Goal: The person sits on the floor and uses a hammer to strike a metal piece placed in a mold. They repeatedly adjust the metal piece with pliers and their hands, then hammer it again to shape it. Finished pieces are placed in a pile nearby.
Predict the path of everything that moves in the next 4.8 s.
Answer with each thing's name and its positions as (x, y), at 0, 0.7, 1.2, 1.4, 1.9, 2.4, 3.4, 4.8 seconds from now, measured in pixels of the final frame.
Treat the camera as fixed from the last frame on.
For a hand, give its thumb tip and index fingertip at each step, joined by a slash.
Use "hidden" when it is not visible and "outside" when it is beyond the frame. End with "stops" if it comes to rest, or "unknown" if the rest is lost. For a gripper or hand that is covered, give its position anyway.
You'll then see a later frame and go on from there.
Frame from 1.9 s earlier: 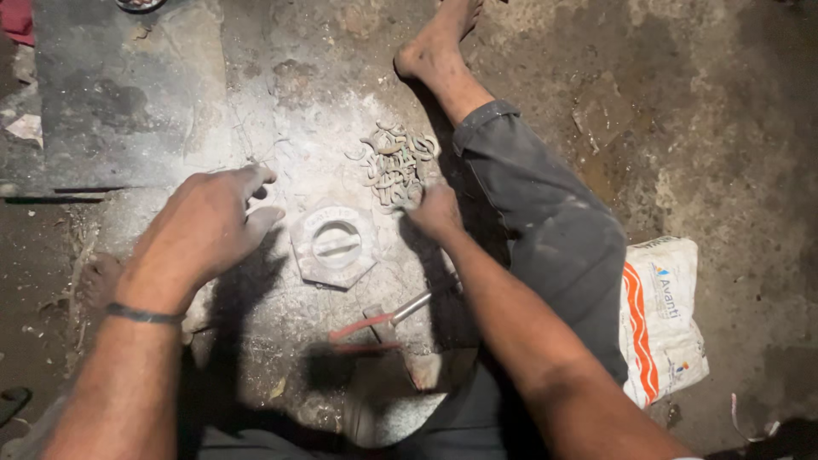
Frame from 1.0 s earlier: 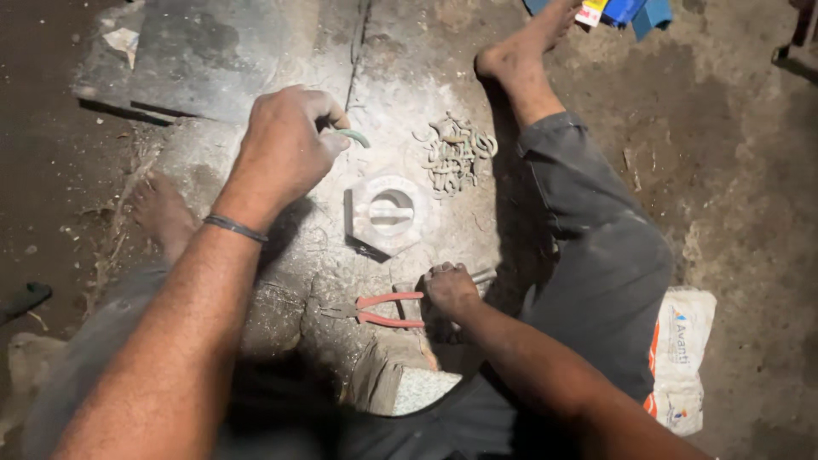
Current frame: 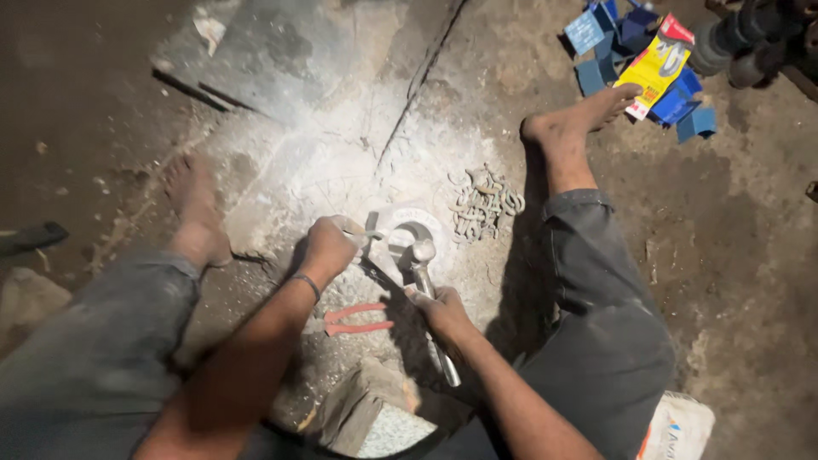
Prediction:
steel-handled hammer: (423, 275) (404, 259) (423, 257) (449, 269) (417, 260) (395, 264) (517, 213) (420, 252)
left hand: (367, 237)/(361, 236) (354, 236)/(358, 236) (357, 238)/(366, 234) (359, 240)/(368, 240) (357, 237)/(368, 238) (352, 225)/(357, 215) (385, 252)/(369, 240) (393, 258)/(383, 254)
right hand: (411, 291)/(411, 312) (397, 280)/(407, 307) (407, 275)/(412, 301) (415, 283)/(418, 291) (403, 277)/(407, 297) (385, 283)/(397, 297) (498, 230)/(492, 258) (421, 273)/(439, 285)

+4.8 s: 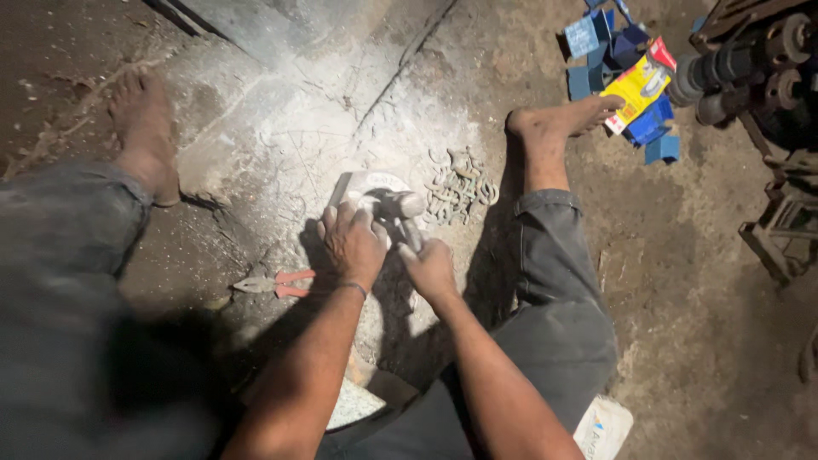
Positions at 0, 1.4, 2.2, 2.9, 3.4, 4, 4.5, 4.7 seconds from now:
steel-handled hammer: (408, 224) (410, 226) (437, 212) (412, 224) (421, 212) (442, 206) (467, 216) (402, 226)
left hand: (377, 226)/(368, 220) (385, 229)/(376, 222) (376, 235)/(369, 226) (379, 230)/(374, 222) (408, 231)/(408, 225) (411, 231)/(408, 222) (373, 224)/(374, 218) (377, 222)/(375, 220)
right hand: (403, 246)/(419, 262) (405, 254)/(416, 257) (416, 245)/(425, 253) (406, 253)/(424, 264) (416, 242)/(428, 232) (419, 220)/(415, 225) (434, 232)/(438, 233) (398, 247)/(404, 259)

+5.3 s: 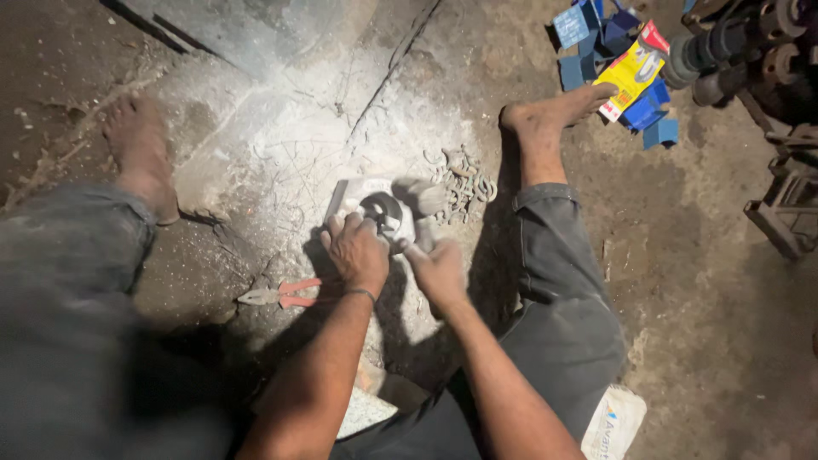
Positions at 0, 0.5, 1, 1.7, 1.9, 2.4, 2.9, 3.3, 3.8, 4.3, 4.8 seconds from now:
steel-handled hammer: (423, 215) (445, 212) (438, 224) (446, 205) (442, 204) (409, 211) (411, 216) (408, 218) (415, 217) (404, 215) (424, 203)
left hand: (375, 235)/(373, 233) (378, 234)/(372, 231) (374, 233)/(373, 227) (369, 215)/(370, 209) (365, 209)/(364, 203) (360, 205)/(351, 208) (348, 205)/(352, 203) (348, 210)/(352, 200) (338, 209)/(345, 191) (354, 211)/(353, 203) (373, 213)/(359, 216)
right hand: (407, 249)/(418, 267) (417, 243)/(429, 269) (412, 250)/(421, 268) (423, 230)/(427, 251) (419, 231)/(420, 247) (395, 242)/(402, 254) (395, 245)/(402, 253) (393, 249)/(404, 262) (397, 246)/(402, 255) (396, 249)/(405, 260) (404, 232)/(410, 249)

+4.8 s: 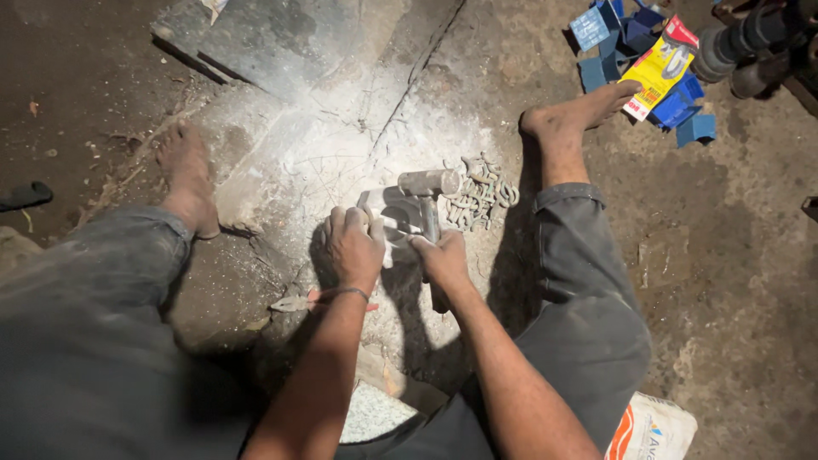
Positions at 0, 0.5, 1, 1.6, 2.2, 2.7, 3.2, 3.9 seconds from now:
steel-handled hammer: (429, 208) (427, 208) (413, 219) (420, 215) (398, 236) (393, 287) (387, 281) (387, 281)
small curved metal piece: (373, 219) (371, 218) (370, 217) (371, 213) hidden hidden (401, 223) (408, 225)
left hand: (382, 220)/(368, 225) (358, 217)/(361, 213) (350, 218)/(360, 208) (358, 222)/(357, 218) (355, 216)/(354, 218) (351, 218)/(353, 216) (392, 222)/(390, 228) (319, 106)/(315, 97)
right hand: (413, 238)/(420, 255) (414, 239)/(424, 259) (409, 254)/(417, 248) (406, 250)/(417, 263) (401, 265)/(417, 266) (423, 296)/(429, 291) (409, 231)/(408, 222) (408, 237)/(417, 229)

